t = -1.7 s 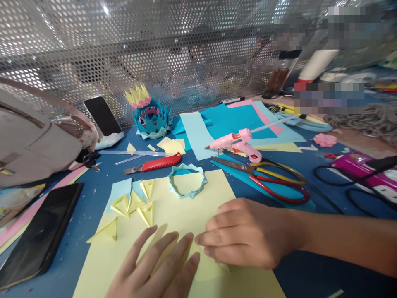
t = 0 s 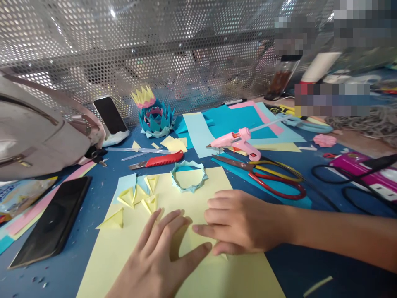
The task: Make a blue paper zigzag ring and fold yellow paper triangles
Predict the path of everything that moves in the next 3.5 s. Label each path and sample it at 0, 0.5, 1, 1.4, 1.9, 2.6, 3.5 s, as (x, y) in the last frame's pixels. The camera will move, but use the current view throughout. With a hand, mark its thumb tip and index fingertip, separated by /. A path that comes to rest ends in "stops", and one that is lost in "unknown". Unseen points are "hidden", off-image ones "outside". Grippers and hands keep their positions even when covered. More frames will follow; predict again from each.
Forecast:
small folded yellow paper piece: (202, 243) (205, 243) (207, 244) (196, 228) (199, 230) (202, 234) (201, 239)
left hand: (199, 278)/(210, 243) outside/(211, 244) outside/(208, 250) (198, 283)/(197, 229) (197, 294)/(198, 241) (191, 268)/(202, 257) (194, 274)/(209, 257)
right hand: (210, 254)/(195, 231) (228, 239)/(257, 241) (223, 266)/(217, 245) (212, 247)/(205, 248) (212, 229)/(205, 227) (206, 239)/(209, 234) (197, 234)/(206, 229)

